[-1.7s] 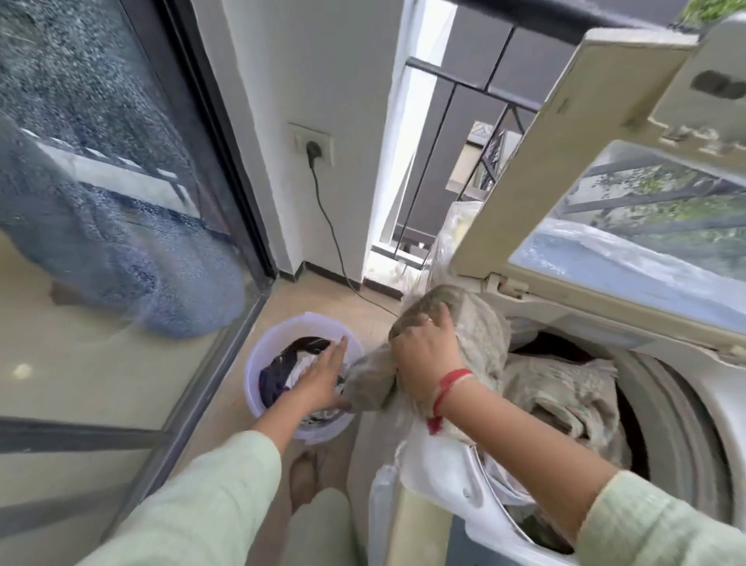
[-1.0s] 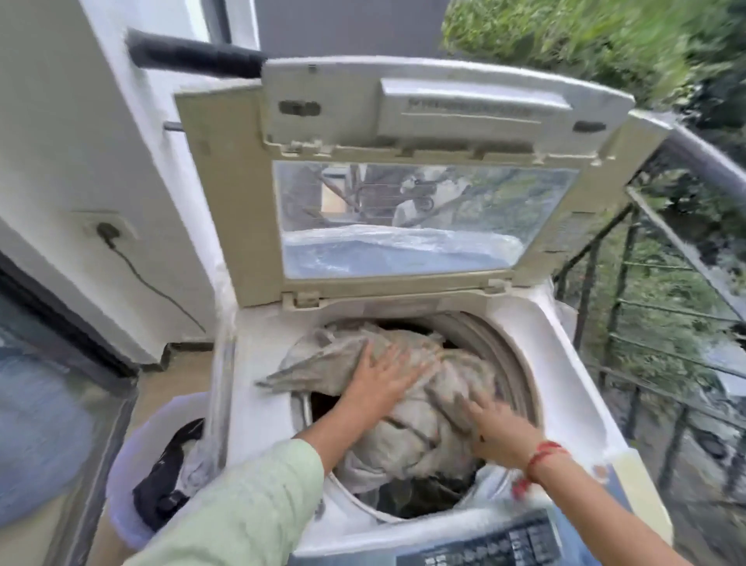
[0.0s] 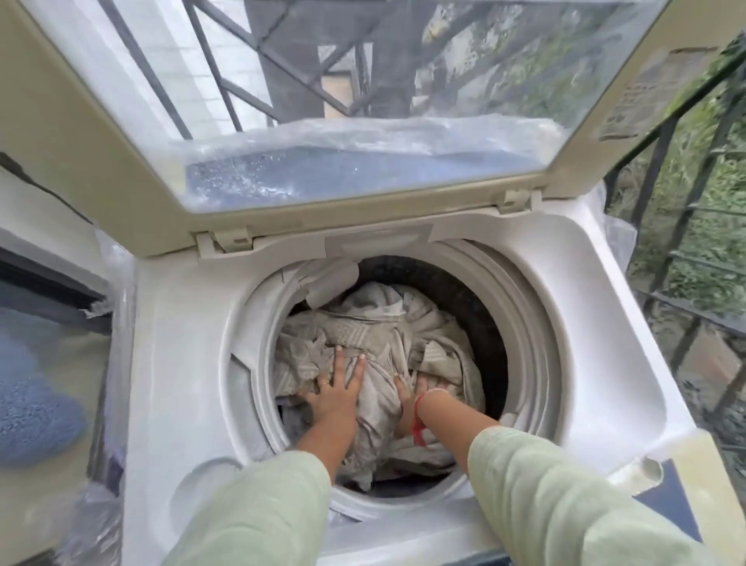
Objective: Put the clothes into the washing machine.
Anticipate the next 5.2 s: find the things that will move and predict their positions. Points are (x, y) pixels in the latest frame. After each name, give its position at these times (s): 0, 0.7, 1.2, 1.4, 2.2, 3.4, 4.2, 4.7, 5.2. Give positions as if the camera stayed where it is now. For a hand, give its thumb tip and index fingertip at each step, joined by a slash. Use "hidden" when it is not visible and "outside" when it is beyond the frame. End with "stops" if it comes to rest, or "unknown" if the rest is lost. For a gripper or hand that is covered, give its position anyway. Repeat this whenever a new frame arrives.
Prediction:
grey-beige patterned sheet: (375, 368) (382, 360) (384, 374) (381, 365) (310, 415) stops
black printed T-shirt: (166, 422) (166, 422) (166, 422) (166, 422) (166, 422) (166, 422) (122, 414) outside outside
left hand: (347, 435)/(359, 353) (370, 403)/(369, 329) (369, 342)/(348, 304) (378, 391)/(353, 318) (88, 418)/(105, 362) (121, 438)/(139, 414) (92, 437)/(102, 426) outside outside
right hand: (402, 438)/(394, 372) (402, 400)/(399, 347) (412, 367)/(409, 304) (416, 398)/(404, 328) (232, 417)/(220, 369) (159, 465)/(183, 436) (138, 427)/(132, 437) outside outside

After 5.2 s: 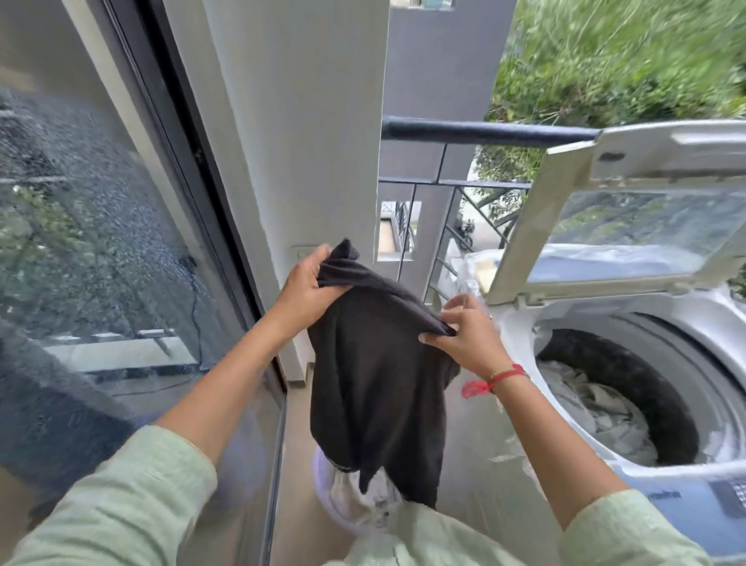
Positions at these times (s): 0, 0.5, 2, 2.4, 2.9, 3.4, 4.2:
black printed T-shirt: (379, 379) (363, 344) outside outside (741, 359) (694, 335) (608, 413)
left hand: (355, 274)/(352, 259) (346, 215)/(356, 203) outside (664, 230)/(676, 234) (649, 301)/(638, 309) (620, 308)/(620, 301) (576, 434)/(558, 421)
right hand: (422, 334)/(436, 334) (413, 382)/(417, 364) outside outside outside outside (648, 430)/(632, 417)

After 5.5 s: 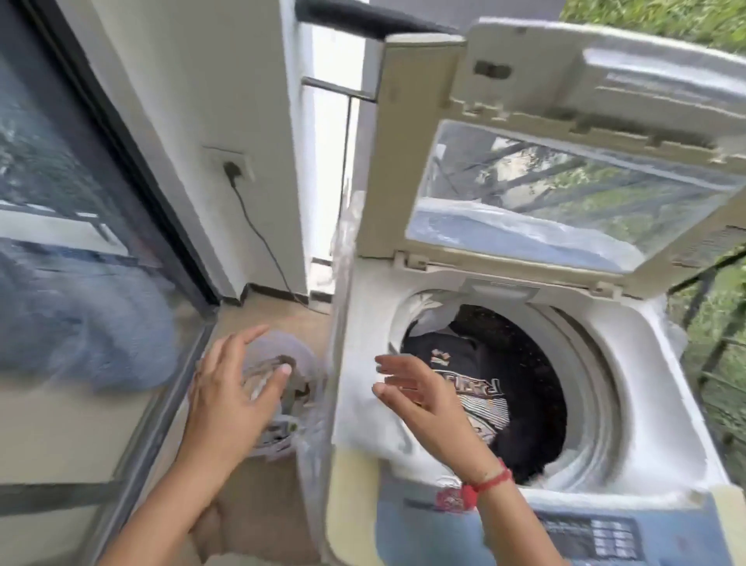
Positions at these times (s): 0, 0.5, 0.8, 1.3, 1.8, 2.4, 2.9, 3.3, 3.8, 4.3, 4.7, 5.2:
thin white cloth: hidden (250, 388) (250, 388) (261, 387) (249, 376) (208, 341) (140, 232) (253, 151) outside (731, 374) (650, 393) (634, 359)
beige towel: hidden (227, 389) (227, 389) (242, 374) (241, 359) (184, 363) (117, 299) (176, 286) (435, 325) (477, 385) (421, 369) (382, 345)
left hand: (287, 365)/(267, 330) (54, 397)/(62, 384) (144, 416)/(146, 404) (228, 414)/(242, 396) (227, 383)/(230, 382) (170, 335)/(169, 335) (110, 202)/(106, 197) (190, 129)/(195, 118) (601, 98)/(561, 100) (646, 241)/(581, 255) (597, 340)/(577, 286) (532, 313)/(515, 306)
right hand: (374, 388)/(374, 365) (165, 375)/(171, 361) (212, 393)/(210, 393) (253, 414)/(269, 399) (256, 401)/(251, 400) (229, 359)/(217, 357) (183, 161)/(187, 182) outside unknown

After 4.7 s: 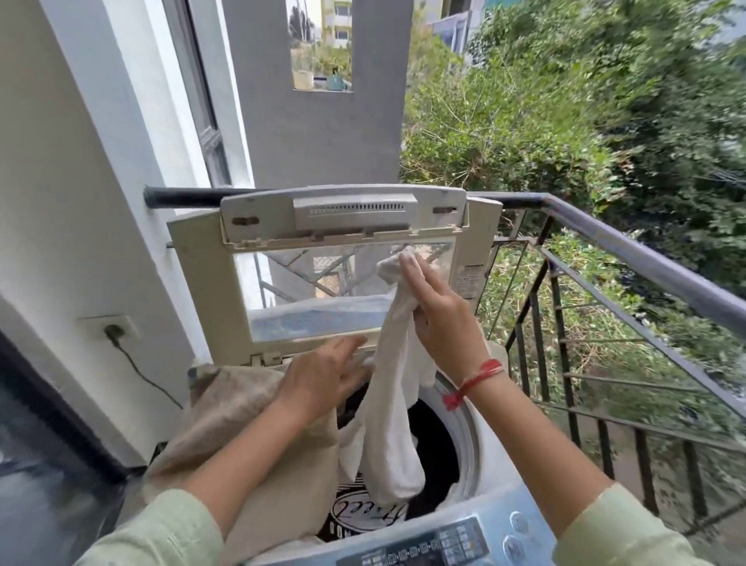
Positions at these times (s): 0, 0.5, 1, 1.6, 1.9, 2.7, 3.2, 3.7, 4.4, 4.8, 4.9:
thin white cloth: (390, 397) (394, 377) (405, 375) (444, 397) (418, 408) (362, 469) (358, 483) (370, 492) (377, 481) stops
beige towel: (256, 449) (233, 443) (221, 475) (232, 448) (249, 457) (217, 463) (245, 429) (266, 407) (239, 416) (310, 360) (338, 353)
left hand: (375, 373)/(365, 339) (351, 370)/(340, 369) (305, 379)/(295, 361) (386, 436)/(381, 415) (299, 359)/(281, 350) (311, 459)/(314, 449) (306, 349)/(297, 366) (302, 349)/(295, 365) (256, 292)/(258, 317) (283, 246)/(281, 265) (299, 233)/(301, 248)
right hand: (419, 298)/(402, 263) (431, 278)/(442, 288) (456, 286)/(463, 318) (451, 285)/(482, 316) (474, 367)/(481, 352) (405, 496)/(428, 495) (376, 490)/(359, 429) (366, 517)/(360, 452) (283, 426)/(290, 410) (428, 299)/(427, 305) (458, 281)/(458, 288)

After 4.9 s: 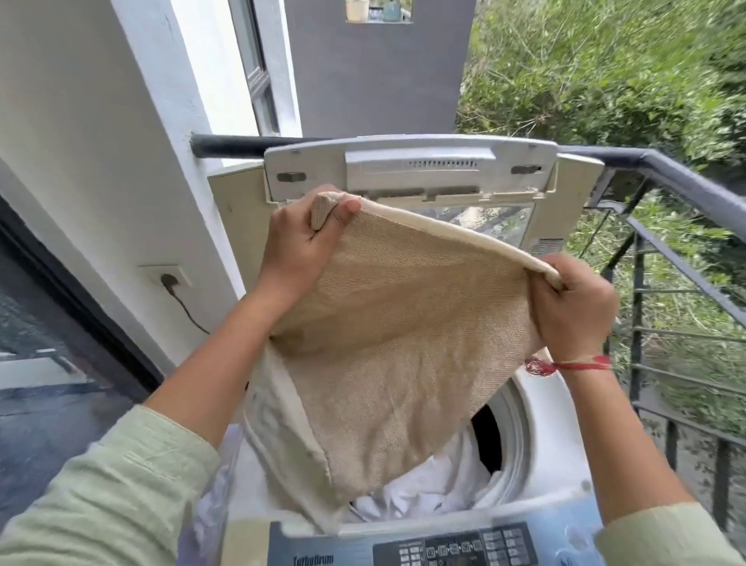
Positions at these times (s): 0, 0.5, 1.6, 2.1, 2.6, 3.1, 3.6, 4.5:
beige towel: (390, 344) (430, 325) (416, 406) (413, 430) (412, 448) (409, 460) stops
white terry towel: (205, 518) (205, 518) (205, 518) (205, 518) (205, 518) (205, 518) (205, 518) (213, 487)
left hand: (352, 198)/(354, 215) (372, 222)/(360, 246) (383, 431)/(391, 376) (364, 472)/(382, 411) (375, 481)/(378, 431) (290, 383)/(285, 360) (3, 551)/(12, 531) (202, 527)/(204, 514)
right hand: (538, 264)/(536, 272) (518, 305)/(518, 294) (438, 438)/(435, 382) (445, 461)/(436, 428) (456, 479)/(439, 442) (355, 400)/(354, 382) (83, 488)/(88, 466) (248, 525)/(261, 501)

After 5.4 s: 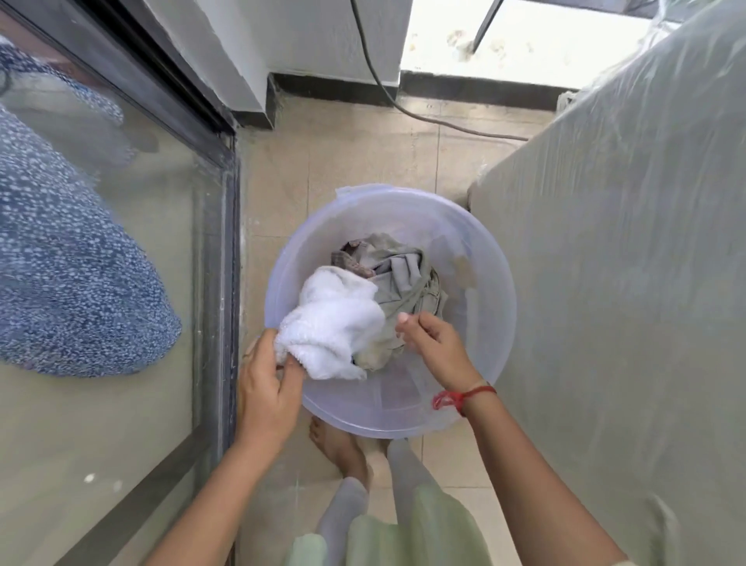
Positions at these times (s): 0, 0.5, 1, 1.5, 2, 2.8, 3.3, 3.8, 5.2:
white terry towel: (330, 324) (157, 363) (146, 364) hidden hidden hidden hidden hidden hidden
brown checkered cloth: (350, 259) (339, 280) (331, 296) (352, 388) hidden hidden hidden hidden hidden
left hand: (293, 349)/(296, 352) (36, 338)/(138, 277) (75, 332)/(107, 296) unknown
right hand: (400, 315)/(401, 338) (434, 345)/(422, 337) (350, 352)/(353, 350) (406, 386)/(403, 408) unknown

